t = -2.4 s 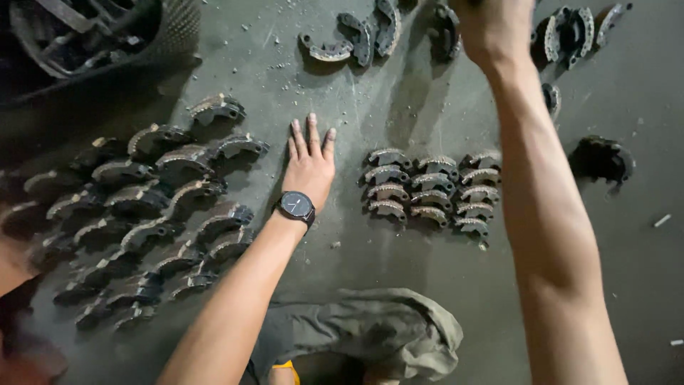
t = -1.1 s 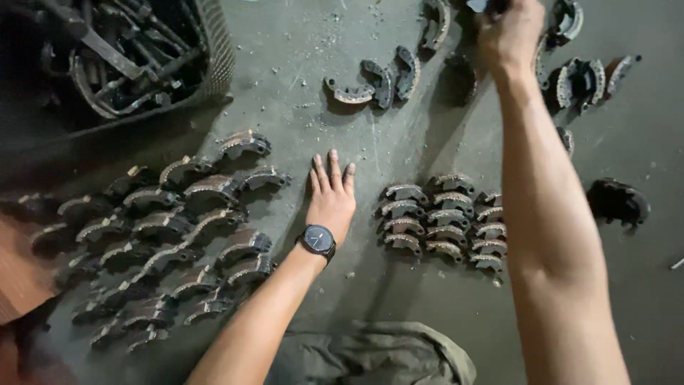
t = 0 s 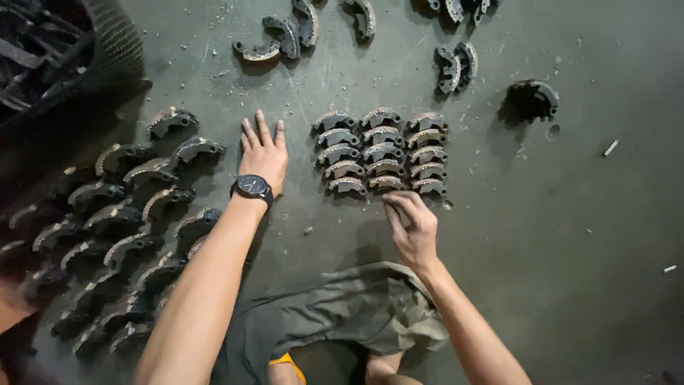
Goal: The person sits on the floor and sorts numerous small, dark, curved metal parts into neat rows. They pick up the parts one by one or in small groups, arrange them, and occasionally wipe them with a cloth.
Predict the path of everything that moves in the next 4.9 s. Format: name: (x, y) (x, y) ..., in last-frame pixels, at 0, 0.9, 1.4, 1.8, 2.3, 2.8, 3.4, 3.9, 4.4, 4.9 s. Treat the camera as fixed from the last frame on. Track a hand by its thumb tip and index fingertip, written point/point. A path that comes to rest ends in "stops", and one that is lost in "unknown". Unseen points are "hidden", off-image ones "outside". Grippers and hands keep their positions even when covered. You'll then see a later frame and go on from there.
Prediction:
curved metal brake shoe: (387, 183) (387, 183) (387, 183) (378, 187) (369, 160) (414, 125) (421, 120) (487, 46) (481, 49) (480, 52)
curved metal brake shoe: (385, 168) (385, 168) (385, 168) (385, 168) (367, 157) (413, 130) (420, 124) (485, 50) (479, 54) (479, 57)
curved metal brake shoe: (426, 138) (426, 138) (426, 138) (426, 138) (426, 138) (413, 132) (419, 127) (482, 55) (478, 58) (477, 62)
left hand: (271, 164)/(277, 121) (276, 155)/(281, 120) (280, 170)/(285, 126) (328, 245)/(322, 205) (339, 261)/(336, 231) (340, 265)/(338, 237) (333, 264)/(334, 240) (329, 258)/(330, 236) stops
right hand: (388, 204)/(388, 194) (450, 75)/(463, 42) (430, 192)/(429, 178) (392, 197)/(397, 177) (386, 162)/(385, 148) (424, 129)/(426, 113) (431, 125)/(434, 116) (501, 59)/(505, 43) (487, 63)/(496, 41) (488, 60)/(491, 38)

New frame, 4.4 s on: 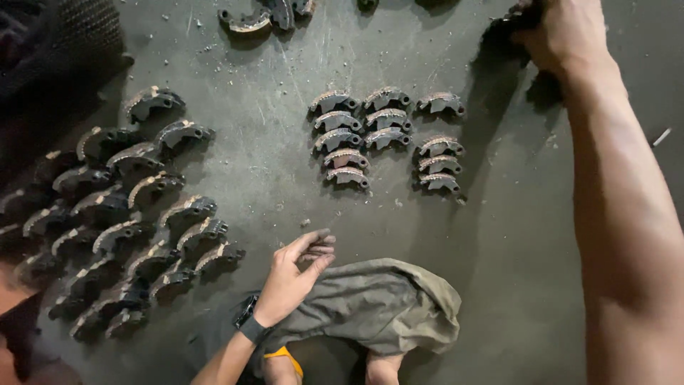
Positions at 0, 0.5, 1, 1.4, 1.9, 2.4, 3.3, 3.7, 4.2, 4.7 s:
curved metal brake shoe: (515, 19) (515, 23) (512, 25) (514, 22) (509, 27) stops
curved metal brake shoe: (513, 25) (512, 29) (509, 30) (511, 28) (506, 33) stops
curved metal brake shoe: (511, 30) (510, 35) (506, 36) (508, 34) (504, 38) stops
left hand: (327, 258)/(328, 233) (327, 258)/(328, 236) (327, 258)/(328, 236) (327, 259)/(328, 238) (327, 259)/(329, 239) (327, 257)/(329, 235) (305, 230)/(295, 225) (306, 232)/(300, 218) stops
right hand: (522, 37)/(535, 9) (523, 32)/(529, 5) (538, 17)/outside (526, 29)/(524, 3) (523, 20)/(527, 9) (514, 65)/(524, 28) (363, 226)/(363, 216) (352, 219)/(351, 209) (359, 194)/(359, 184) (357, 158)/(353, 141)

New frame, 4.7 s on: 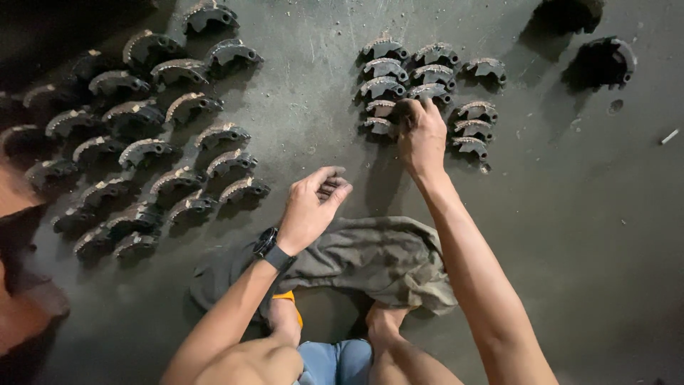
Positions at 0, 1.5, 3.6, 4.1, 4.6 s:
curved metal brake shoe: (383, 88) (394, 23) (391, 33) stops
left hand: (348, 187)/(342, 172) (344, 188)/(340, 173) (346, 199)/(344, 182) (357, 202)/(355, 186) (338, 180)/(329, 123)
right hand: (402, 119)/(403, 101) (417, 28)/(421, 19) unknown

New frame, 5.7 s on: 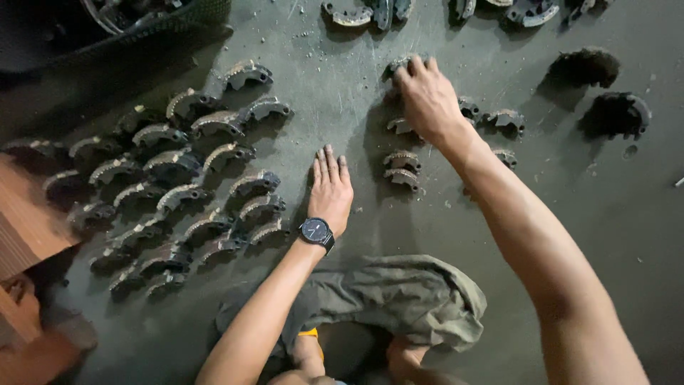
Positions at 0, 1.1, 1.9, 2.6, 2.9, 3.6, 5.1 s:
curved metal brake shoe: hidden (555, 106) (570, 119) stops
curved metal brake shoe: (400, 83) (559, 102) (571, 115) stops
curved metal brake shoe: (404, 67) (562, 97) (573, 111) stops
curved metal brake shoe: (503, 120) (503, 120) (503, 120) (503, 120) (503, 120) (503, 120) (490, 110)
left hand: (337, 190)/(338, 156) (345, 211)/(340, 154) (342, 206)/(337, 153) (345, 169)/(343, 137) (358, 174)/(354, 154) (351, 190)/(341, 168) (343, 202)/(337, 179)
right hand: (413, 99)/(402, 76) (549, 108)/(556, 93) (577, 131)/(594, 100) (413, 212)/(410, 194) (359, 222)/(356, 209) (463, 186)/(467, 178) (502, 119)/(503, 105)

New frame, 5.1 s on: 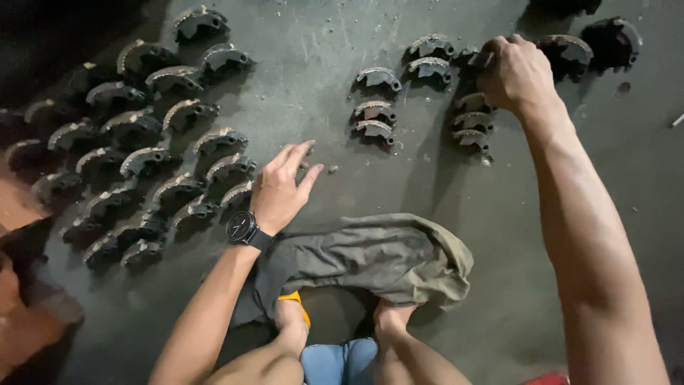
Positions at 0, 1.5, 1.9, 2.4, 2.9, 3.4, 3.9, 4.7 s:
curved metal brake shoe: (473, 59) (336, 49) stops
curved metal brake shoe: (472, 121) (473, 128) (360, 14) (333, 25) stops
curved metal brake shoe: (470, 138) (470, 138) (470, 138) (470, 138) (470, 138) (470, 138) (458, 129) (343, 62)
left hand: (318, 168)/(311, 143) (333, 167)/(330, 143) (328, 162)/(323, 139) (331, 165)/(326, 143) (338, 171)/(335, 147) (336, 172)/(333, 150) (330, 168)/(327, 144) (325, 162)/(320, 139)
right hand: (489, 69)/(489, 53) (486, 140)/(495, 120) (382, 26)/(385, 6) (471, 4)/outside (525, 115)/(521, 105) (513, 129)/(516, 117) (460, 138)/(466, 122) (402, 10)/outside

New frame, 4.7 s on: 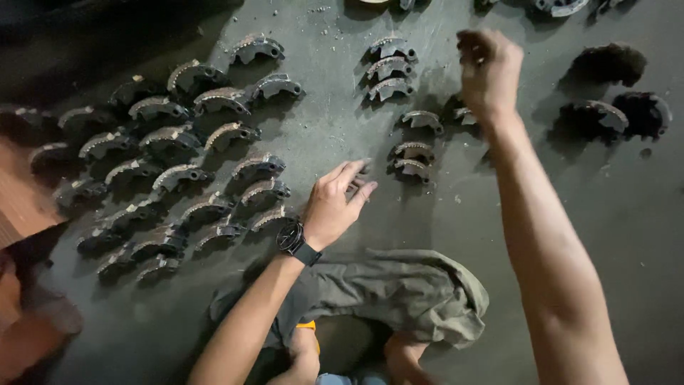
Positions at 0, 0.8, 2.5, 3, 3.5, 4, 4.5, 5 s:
curved metal brake shoe: (390, 67) (372, 63) hidden (396, 47) (396, 47) (396, 47) (396, 47) hidden
curved metal brake shoe: (391, 48) (376, 53) hidden (403, 42) (403, 42) (403, 42) hidden hidden
curved metal brake shoe: (391, 89) (371, 73) hidden (395, 52) (395, 52) (395, 52) (395, 52) hidden
curved metal brake shoe: (509, 150) (509, 150) (509, 150) (509, 150) (509, 150) (509, 150) (492, 147) (408, 201)
left hand: (372, 186)/(368, 162) (370, 184)/(365, 158) (367, 189)/(363, 167) (373, 194)/(370, 172) (377, 199)/(376, 176) (374, 203)/(372, 180) (370, 203)/(366, 180) (369, 201)/(365, 178)
right hand: (457, 50)/(449, 36) (391, 79)/(380, 43) unknown

